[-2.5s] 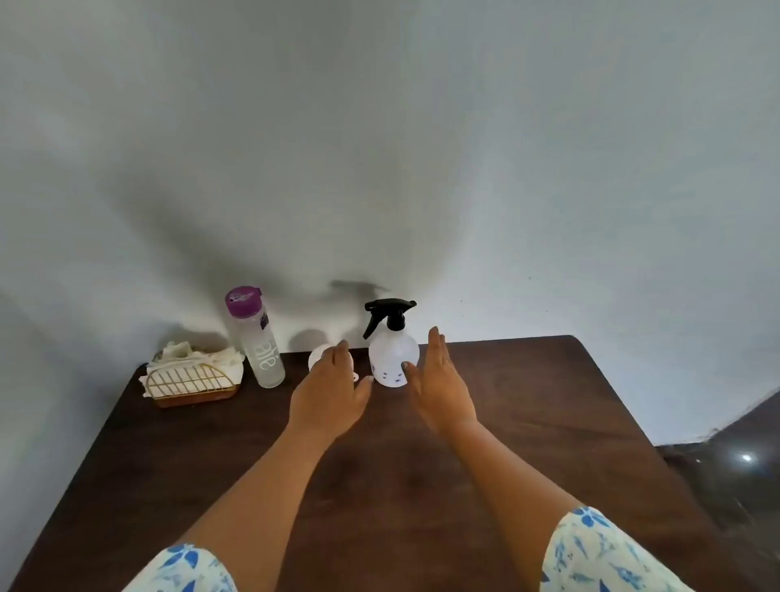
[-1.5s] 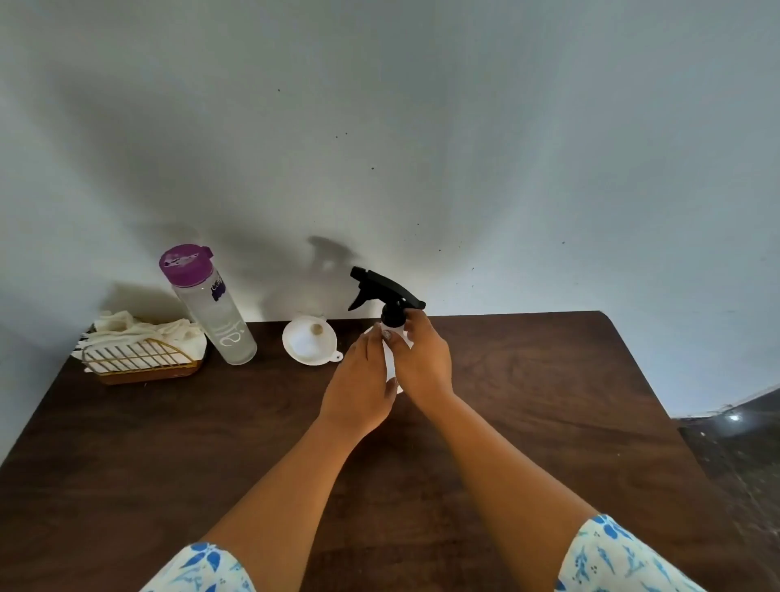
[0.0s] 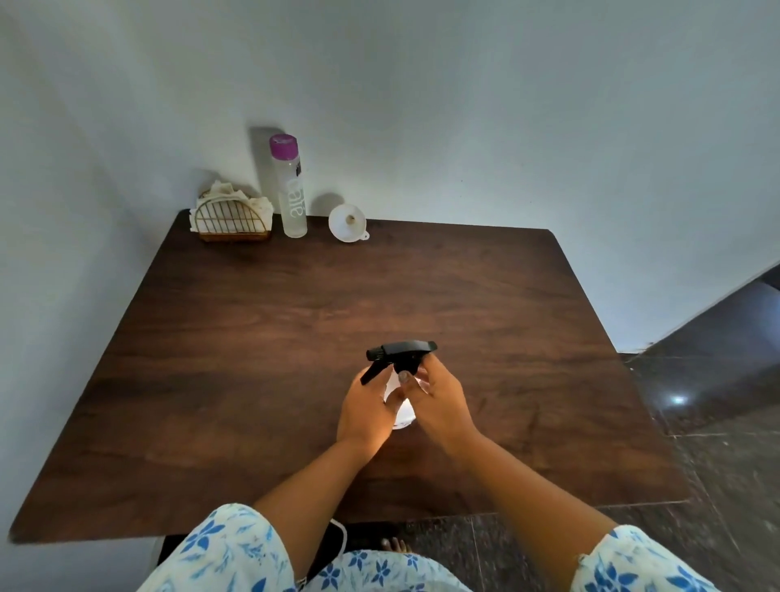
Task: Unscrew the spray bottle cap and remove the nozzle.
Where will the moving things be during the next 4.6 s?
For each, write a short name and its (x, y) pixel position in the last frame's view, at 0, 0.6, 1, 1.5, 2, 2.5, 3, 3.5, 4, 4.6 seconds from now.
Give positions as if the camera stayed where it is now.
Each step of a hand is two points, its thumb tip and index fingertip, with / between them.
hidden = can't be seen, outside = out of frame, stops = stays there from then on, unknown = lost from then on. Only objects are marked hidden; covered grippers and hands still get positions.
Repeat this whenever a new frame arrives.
black spray nozzle with tube: (403, 355) (402, 352) (403, 353) (401, 352) (401, 354) (397, 355) (398, 354) (399, 354) (427, 345) (517, 300)
right hand: (399, 374)/(398, 355) (400, 369)/(404, 353) (398, 368)/(406, 349) (403, 372)/(404, 358) (404, 375)/(401, 355) (397, 372)/(398, 359) (388, 372)/(403, 353) (407, 378)/(397, 355) (421, 372)/(419, 342) (484, 325)/(493, 320)

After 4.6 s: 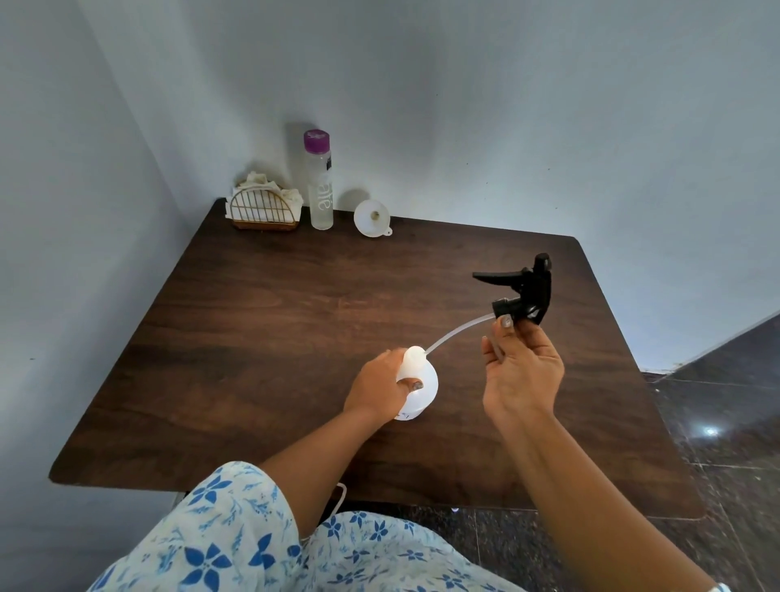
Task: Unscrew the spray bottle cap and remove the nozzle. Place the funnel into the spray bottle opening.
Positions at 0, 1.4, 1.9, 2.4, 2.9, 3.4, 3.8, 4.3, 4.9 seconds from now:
black spray nozzle with tube: (528, 292) (606, 279) (504, 312) (455, 343) (448, 349) (456, 354) stops
white plastic funnel: (372, 217) (372, 217) (372, 217) (372, 217) (372, 217) (372, 217) (372, 217) (368, 230) (403, 265)
left hand: (417, 377)/(406, 344) (418, 378)/(405, 347) (417, 377)/(401, 346) (418, 380)/(404, 346) (428, 401)/(410, 338) (373, 270)/(371, 252) (369, 282)/(359, 249) (366, 291)/(354, 275) (389, 366)/(377, 304)
right hand: (495, 316)/(504, 311) (575, 308)/(578, 298) (513, 328)/(504, 329) (471, 346)/(474, 344) (469, 341)/(480, 344) (413, 265)/(430, 255) (378, 225)/(395, 203) (384, 225)/(379, 218) (419, 264)/(417, 231)

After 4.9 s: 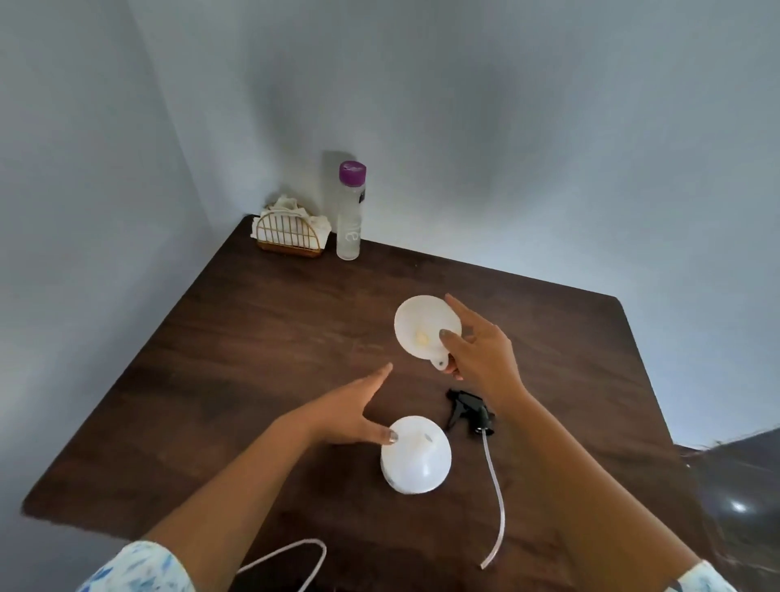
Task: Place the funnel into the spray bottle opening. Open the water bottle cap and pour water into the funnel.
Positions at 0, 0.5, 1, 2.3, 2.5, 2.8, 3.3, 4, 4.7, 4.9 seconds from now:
white spray bottle body: (416, 455) (420, 459) (419, 462) (408, 482) stops
white plastic funnel: (428, 328) (469, 414) (451, 417) (432, 435) (432, 434) (432, 444) stops
clear water bottle: (350, 217) (350, 217) (350, 217) (350, 217) (350, 217) (350, 217) (350, 217) (352, 210) (333, 244) (315, 241)
purple bottle cap: (352, 172) (352, 172) (352, 172) (352, 172) (352, 172) (352, 172) (352, 172) (352, 175) (326, 182) (310, 151)
left hand: (398, 439)/(393, 361) (434, 477)/(421, 407) (432, 462)/(431, 416) (419, 447)/(426, 402) (415, 464)/(420, 385) (410, 445)/(386, 349) (351, 261)/(327, 215) (368, 216)/(333, 187) (363, 254)/(338, 224) (351, 256)/(319, 202)
right hand: (446, 331)/(448, 291) (493, 418)/(491, 377) (474, 420)/(477, 383) (418, 465)/(450, 405) (418, 495)/(461, 398) (432, 507)/(492, 363) (347, 307)/(385, 218) (333, 189)/(338, 151) (300, 191)/(303, 140) (254, 156)/(289, 117)

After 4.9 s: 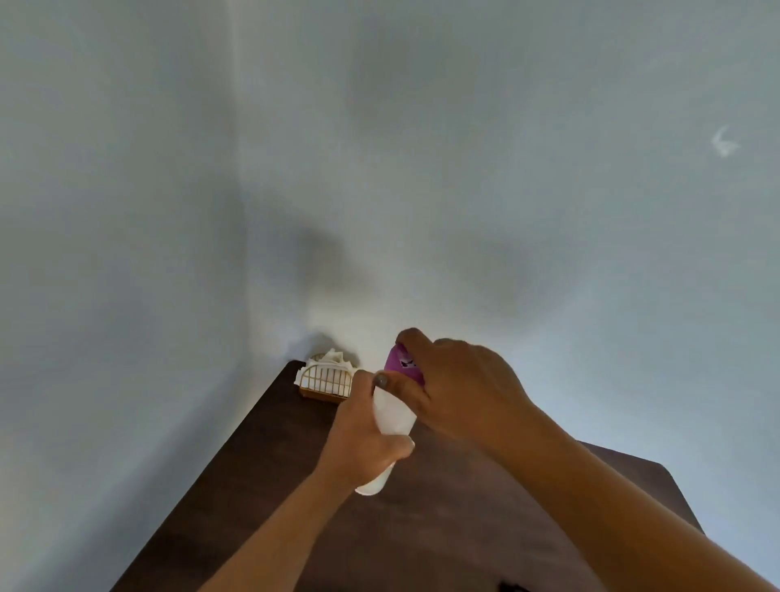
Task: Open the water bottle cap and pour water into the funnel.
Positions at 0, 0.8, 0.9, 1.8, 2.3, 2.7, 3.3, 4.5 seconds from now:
clear water bottle: (389, 427) outside outside outside outside outside outside outside
purple bottle cap: (406, 364) outside (513, 588) outside outside outside outside outside
left hand: (418, 441)/(391, 387) outside/(495, 591) outside/(490, 583) outside/(459, 590) outside outside outside outside
right hand: (370, 376)/(389, 335) outside/(474, 518) outside/(469, 508) outside/(386, 528) outside/(406, 492) outside/(421, 580) outside/(426, 548) outside

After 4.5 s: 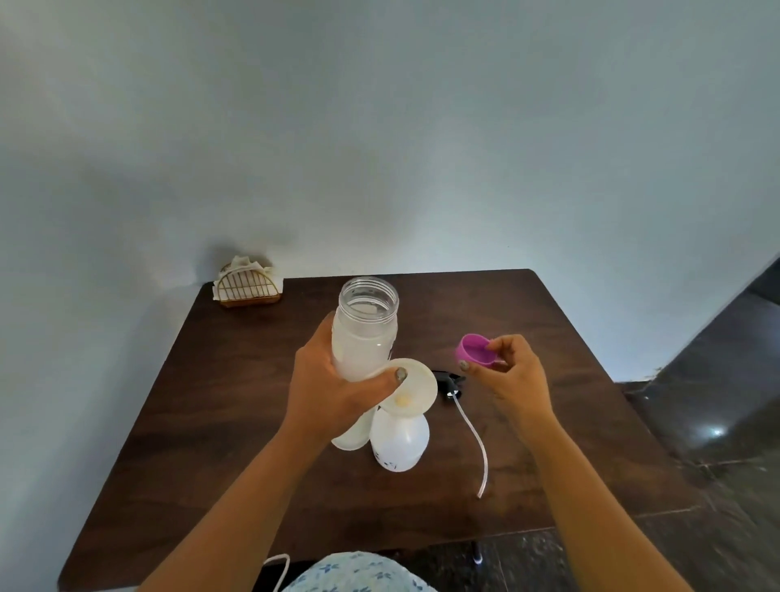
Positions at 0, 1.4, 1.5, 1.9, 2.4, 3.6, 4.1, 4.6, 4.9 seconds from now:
clear water bottle: (361, 366) (407, 386) (404, 377) (414, 384) (471, 400) (497, 371) (493, 367) stops
purple bottle cap: (478, 352) (499, 428) stops
left hand: (409, 372)/(375, 319) (459, 396)/(417, 340) (462, 393)/(413, 339) (436, 391)/(405, 328) (435, 414)/(390, 339) (431, 413)/(395, 349) stops
right hand: (458, 365)/(482, 349) (397, 433)/(418, 346) (381, 417)/(408, 344) (383, 425)/(427, 332) (446, 424)/(478, 350) (494, 399)/(465, 338) (490, 393)/(458, 336) stops

